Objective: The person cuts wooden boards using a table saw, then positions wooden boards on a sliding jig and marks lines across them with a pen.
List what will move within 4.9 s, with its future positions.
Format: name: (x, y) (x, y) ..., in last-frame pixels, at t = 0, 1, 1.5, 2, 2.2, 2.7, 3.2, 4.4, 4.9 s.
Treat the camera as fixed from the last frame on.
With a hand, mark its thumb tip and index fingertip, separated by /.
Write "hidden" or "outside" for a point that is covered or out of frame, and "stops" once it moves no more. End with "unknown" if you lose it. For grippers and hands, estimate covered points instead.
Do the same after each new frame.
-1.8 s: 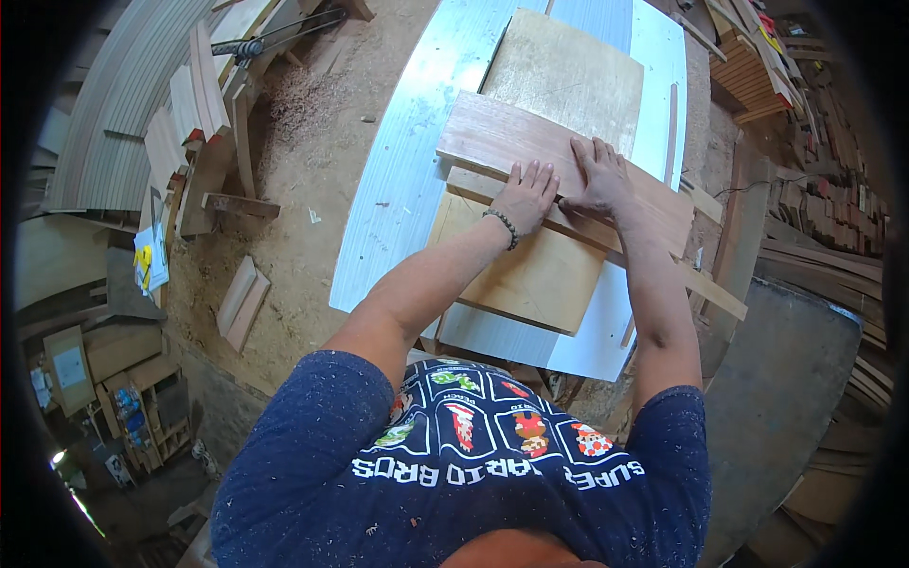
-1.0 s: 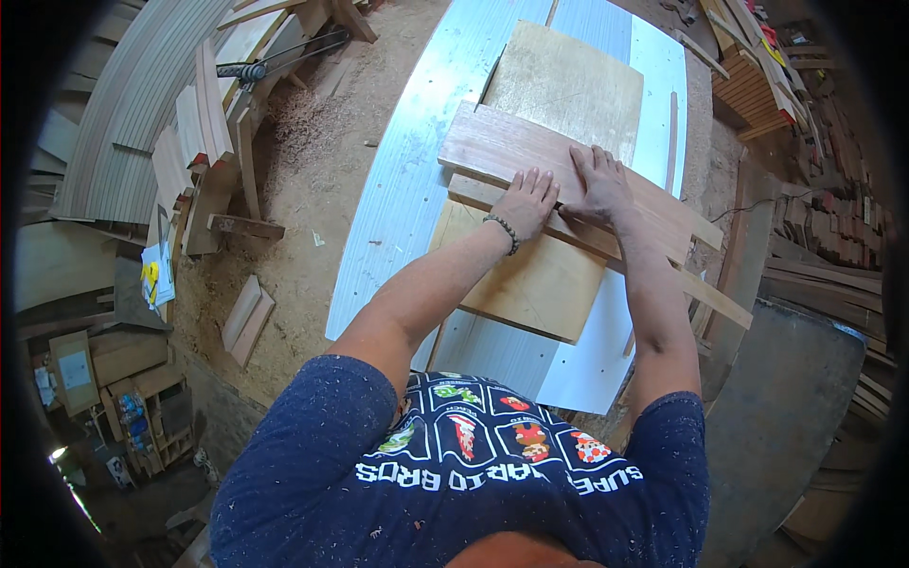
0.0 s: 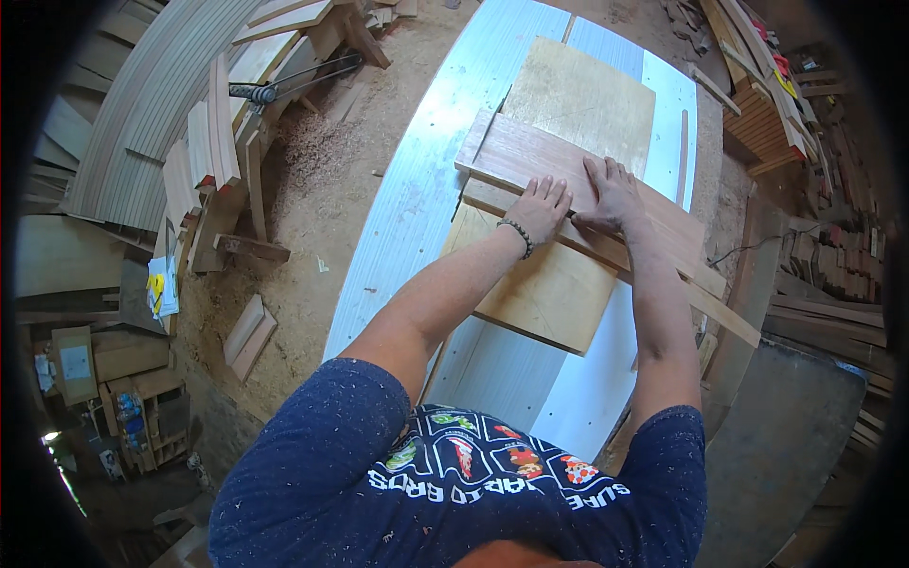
wide wooden board: (582, 190) (554, 289) (549, 301) (385, 272) (390, 224) (341, 214) (309, 285) (545, 370) (569, 258)
plywood sliding jig with fence: (554, 200) (521, 286) (517, 284) (517, 284) (517, 284) (517, 284) (517, 284) (517, 284) (524, 281)
red-edged wood offcut: (474, 139) (474, 139) (474, 139) (474, 139) (474, 139) (474, 139) (395, 336) hidden hidden
left hand: (559, 217)/(567, 191) (513, 322)/(527, 293) (500, 399)/(507, 372) (366, 319)/(373, 312) (353, 229)/(356, 229) (298, 209)/(306, 196) (256, 289)/(257, 291) (507, 380)/(528, 328) (462, 387)/(469, 356)
right hand: (582, 220)/(590, 157) (572, 298)/(595, 258) (597, 335)/(628, 324) (408, 303)/(417, 314) (396, 248)/(403, 261) (383, 320)/(401, 314) (388, 362)/(410, 364) (587, 396)/(592, 385) (606, 291)/(594, 295)

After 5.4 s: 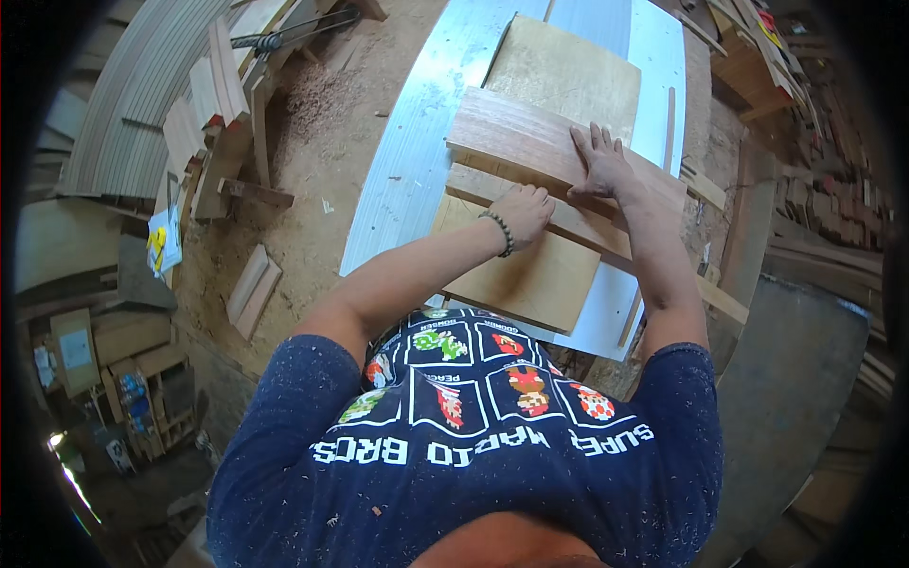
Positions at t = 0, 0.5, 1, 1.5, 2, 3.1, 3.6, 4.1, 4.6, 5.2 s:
wide wooden board: (565, 158) (562, 171) (559, 167) (559, 169) (561, 164) (578, 123) (582, 109) (590, 92) (578, 133) (568, 175)
plywood sliding jig with fence: (537, 177) (542, 180) (542, 178) (542, 181) (542, 174) (554, 134) (557, 121) (562, 105) (550, 139) (538, 174)
left hand: (542, 229)/(546, 203) (545, 202)/(555, 181) (545, 204)/(556, 181) unknown
right hand: (578, 192)/(576, 128) (583, 209)/(577, 146) (582, 207)/(575, 146) (583, 208)/(575, 146) (565, 200)/(572, 137) (577, 143)/(580, 93) (580, 128)/(583, 80) (585, 111)/(588, 67) (574, 151)/(580, 103) (616, 174)/(635, 170)

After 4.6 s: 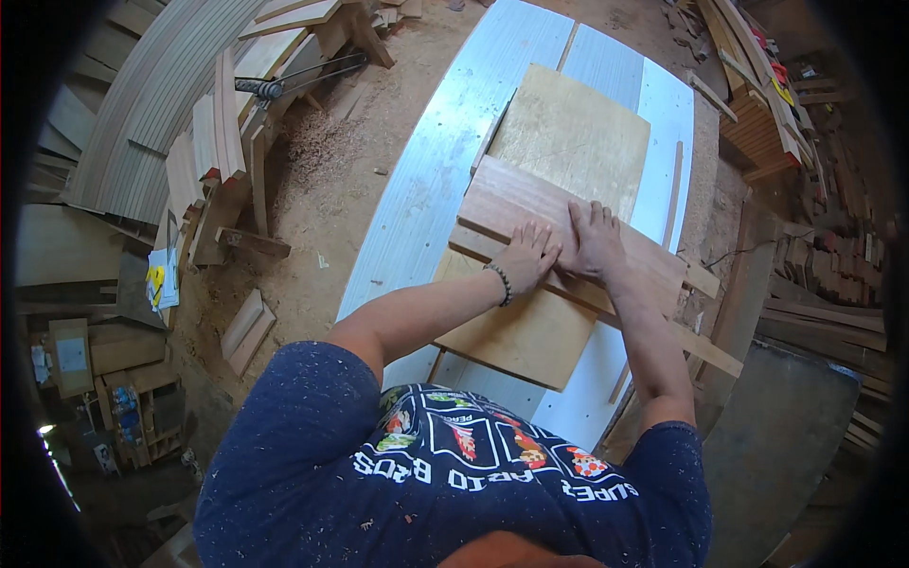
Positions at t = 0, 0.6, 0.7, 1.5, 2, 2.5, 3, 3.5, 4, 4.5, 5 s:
wide wooden board: (572, 234) (560, 272) (561, 275) (431, 238) (425, 165) (354, 278) (283, 253) (272, 300) (283, 409) (228, 353) (226, 349)
plywood sliding jig with fence: (544, 233) (526, 276) stops
thin wood offcut: (489, 138) (489, 138) (489, 138) (489, 138) (489, 138) (439, 295) (388, 437) hidden hidden hidden hidden
left hand: (541, 267)/(558, 242) (524, 324)/(537, 301) (517, 355)/(534, 332) (372, 268)/(375, 267) (349, 166)/(352, 160) (273, 295)/(274, 295) (239, 326)/(247, 330) (239, 356)/(245, 347) (250, 421)/(260, 425) (221, 377)/(244, 380) (265, 405)/(275, 407)
right hand: (566, 254)/(578, 201) (606, 281)/(628, 272) (609, 295)/(628, 280) (422, 254)/(424, 269) (375, 319)/(386, 313) (414, 323)/(434, 327) (386, 444)/(394, 442) (477, 492)/(479, 494) (384, 452)/(394, 452) (358, 421)/(368, 418) (381, 424)/(393, 421)

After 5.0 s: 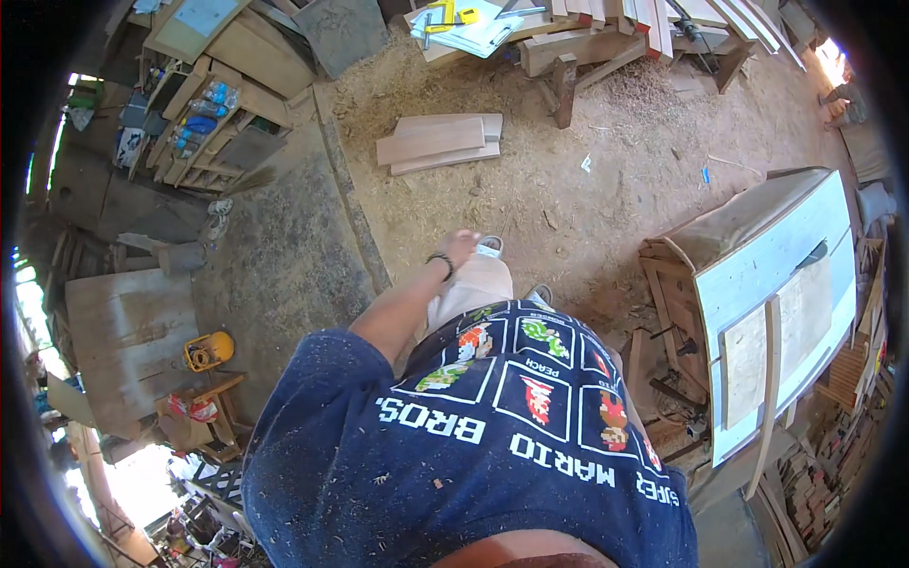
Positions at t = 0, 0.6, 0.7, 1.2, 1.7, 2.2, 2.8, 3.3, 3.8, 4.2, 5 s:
left hand: (477, 236)/(477, 246) (417, 251)/(417, 257) (416, 237)/(413, 248) (394, 198)/(395, 206) (412, 254)/(411, 268) (413, 226)/(416, 228) (448, 177)/(439, 179) (607, 113)/(596, 118) (622, 36)/(603, 40) (623, 38)/(606, 45) (634, 17)/(610, 9)
right hand: (592, 346)/(594, 349) (586, 271)/(591, 274) (588, 245)/(592, 250) (583, 226)/(589, 232) (577, 176)/(583, 176) (562, 185)/(569, 185) (609, 253)/(606, 264) (628, 261)/(619, 273) (655, 222)/(641, 233) (673, 195)/(657, 203) (676, 208)/(654, 213)

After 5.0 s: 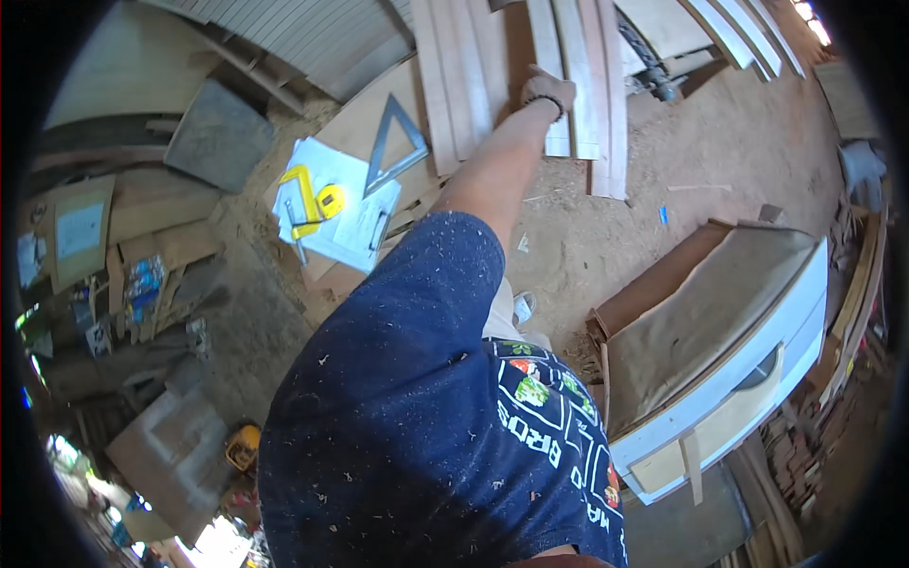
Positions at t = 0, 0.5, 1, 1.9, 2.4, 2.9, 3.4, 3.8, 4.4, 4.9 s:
narrow pale wooden batten: (548, 71) (499, 146) (570, 273) (366, 363) (331, 333) (351, 311) (568, 482) (615, 529) (707, 463) (707, 451)
pen: hidden hidden hidden hidden (435, 133) (459, 260) (539, 497) (600, 511) (699, 457) (701, 443)
left hand: (564, 87)/(526, 70) (491, 197)/(471, 158) (492, 290)/(510, 247) (378, 393)/(357, 368) (358, 384)/(335, 360) (361, 356)/(341, 323) (513, 425)/(549, 430) (608, 473)/(626, 478) (701, 441)/(712, 435) (700, 430)/(709, 421)
right hand: (604, 361)/(583, 356) (584, 338)/(560, 333) (532, 330)/(534, 326) (433, 222)/(440, 202) (441, 163)/(449, 157) (451, 291)/(464, 287) (548, 481)/(560, 483) (604, 505)/(625, 506) (697, 454)/(711, 448) (696, 441)/(710, 434)

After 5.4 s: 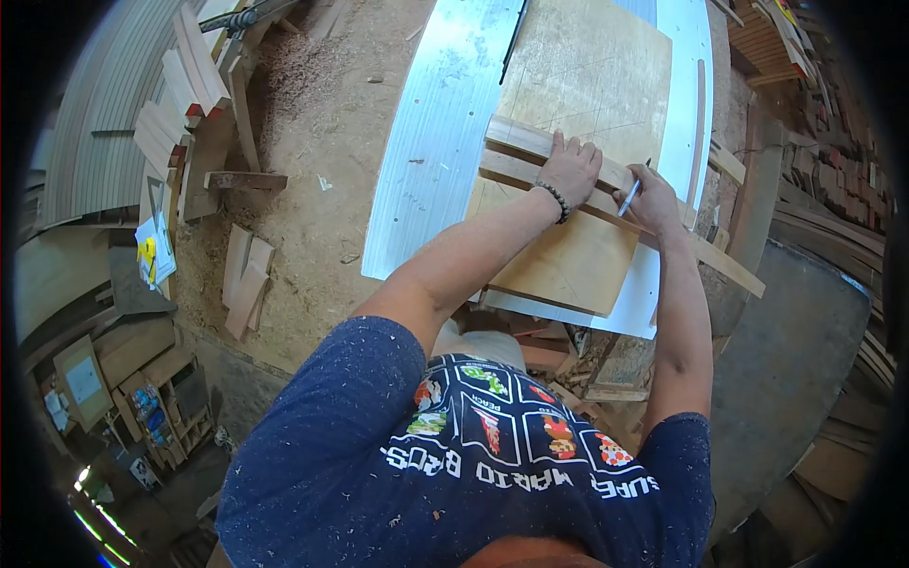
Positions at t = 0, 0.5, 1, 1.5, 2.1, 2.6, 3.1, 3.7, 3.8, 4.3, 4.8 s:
plywood sliding jig with fence: (574, 149) (574, 149) (574, 149) (574, 149) (574, 149) (574, 149) (575, 152) (586, 125) (588, 118) (598, 85) (601, 71)
narrow pale wooden batten: (594, 168) (595, 165) (595, 169) (596, 163) (596, 164) (594, 165) (596, 167) (598, 137) (603, 128) (610, 92) (612, 79)
pen: (633, 189) (635, 190) (639, 193) (637, 193) (634, 191) (633, 191) (631, 191) (619, 157) (617, 151) (625, 115) (627, 100)
left hand: (591, 169)/(593, 150) (595, 166)/(594, 150) (597, 172)/(601, 148) (595, 170)/(599, 149) (591, 169)/(595, 148) (588, 168)/(595, 146) (579, 174)/(591, 145) (575, 145)/(588, 117) (579, 137)/(592, 109) (588, 100)/(599, 79) unknown

